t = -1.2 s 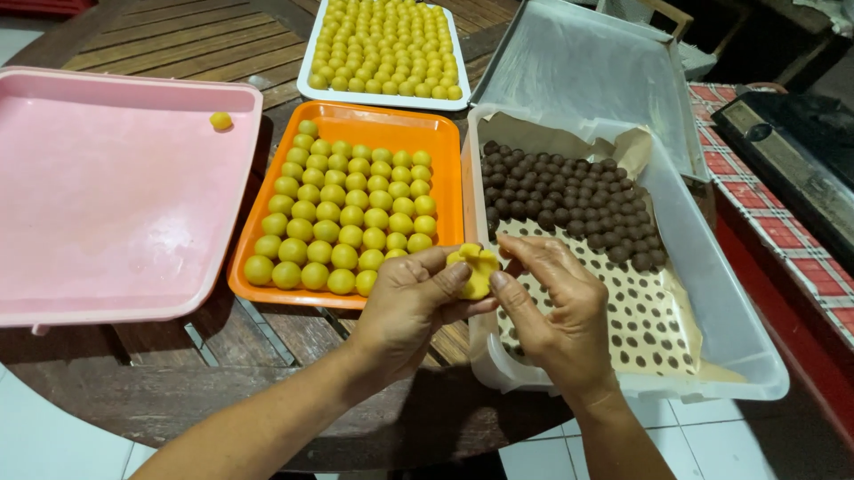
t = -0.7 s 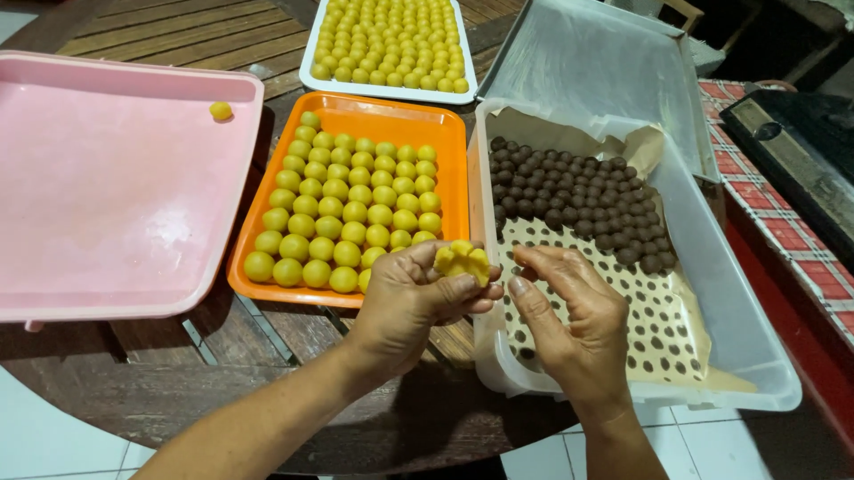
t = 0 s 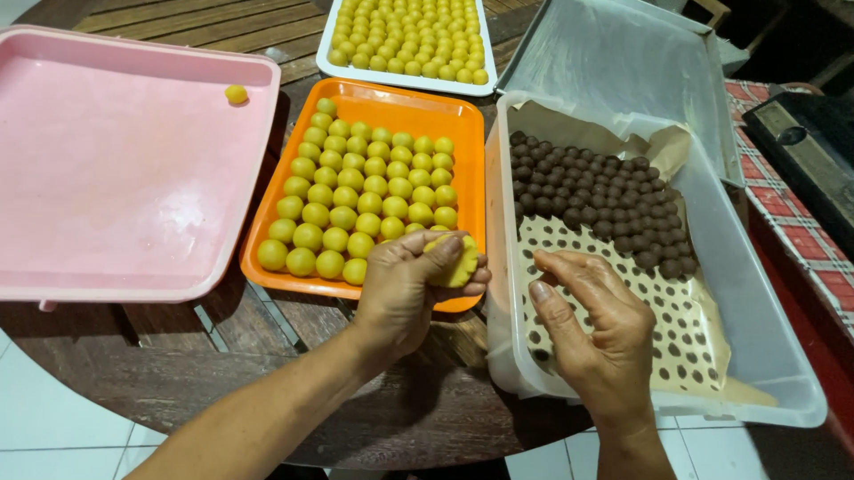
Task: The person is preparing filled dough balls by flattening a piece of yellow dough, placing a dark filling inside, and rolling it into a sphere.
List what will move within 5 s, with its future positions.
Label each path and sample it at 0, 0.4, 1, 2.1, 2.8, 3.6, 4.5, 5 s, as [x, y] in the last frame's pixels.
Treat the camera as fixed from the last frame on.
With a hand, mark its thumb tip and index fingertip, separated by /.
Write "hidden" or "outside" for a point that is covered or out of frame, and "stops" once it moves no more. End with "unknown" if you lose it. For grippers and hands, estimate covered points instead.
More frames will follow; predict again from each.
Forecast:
flattened yellow dough piece: [455, 260] [455, 242] [441, 247] [447, 256] [450, 245] [433, 239] [437, 224] [430, 215]
dark filling ball: hidden hidden hidden [528, 238] [550, 213] [440, 222] [440, 224] [431, 216]
left hand: [461, 241]/[467, 243] [470, 250]/[468, 235] [455, 253]/[447, 240] [460, 263]/[457, 245] [463, 254]/[460, 236] [450, 238]/[447, 229] [434, 210]/[444, 212] [424, 195]/[442, 192]
right hand: [537, 286]/[536, 251] [544, 285]/[544, 251] [597, 209]/[573, 188] [534, 252]/[527, 232] [537, 225]/[539, 213] [444, 237]/[445, 218] [457, 231]/[452, 183] [449, 233]/[439, 184]

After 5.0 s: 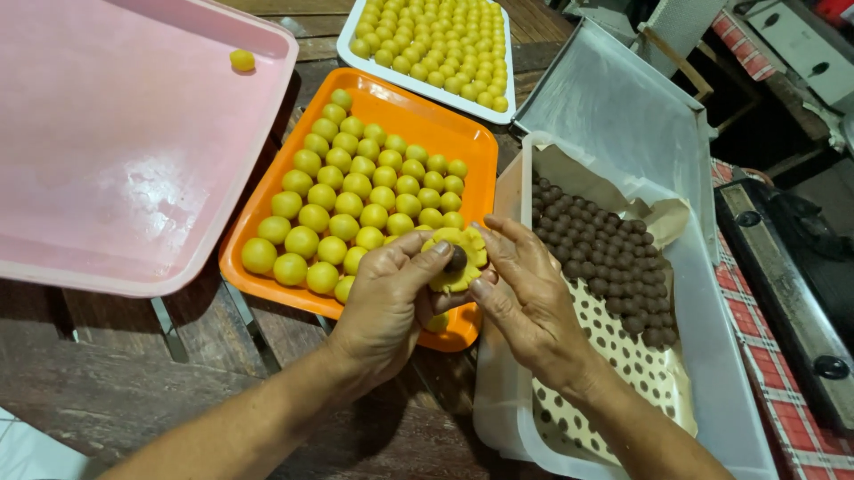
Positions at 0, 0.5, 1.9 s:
flattened yellow dough piece: [455, 257] [454, 267] [478, 268]
dark filling ball: [455, 259] [454, 270] [468, 275]
left hand: [455, 237]/[470, 233] [447, 246]/[467, 237] [489, 300]/[501, 248]
right hand: [476, 284]/[471, 225] [459, 308]/[467, 232] [513, 285]/[502, 229]

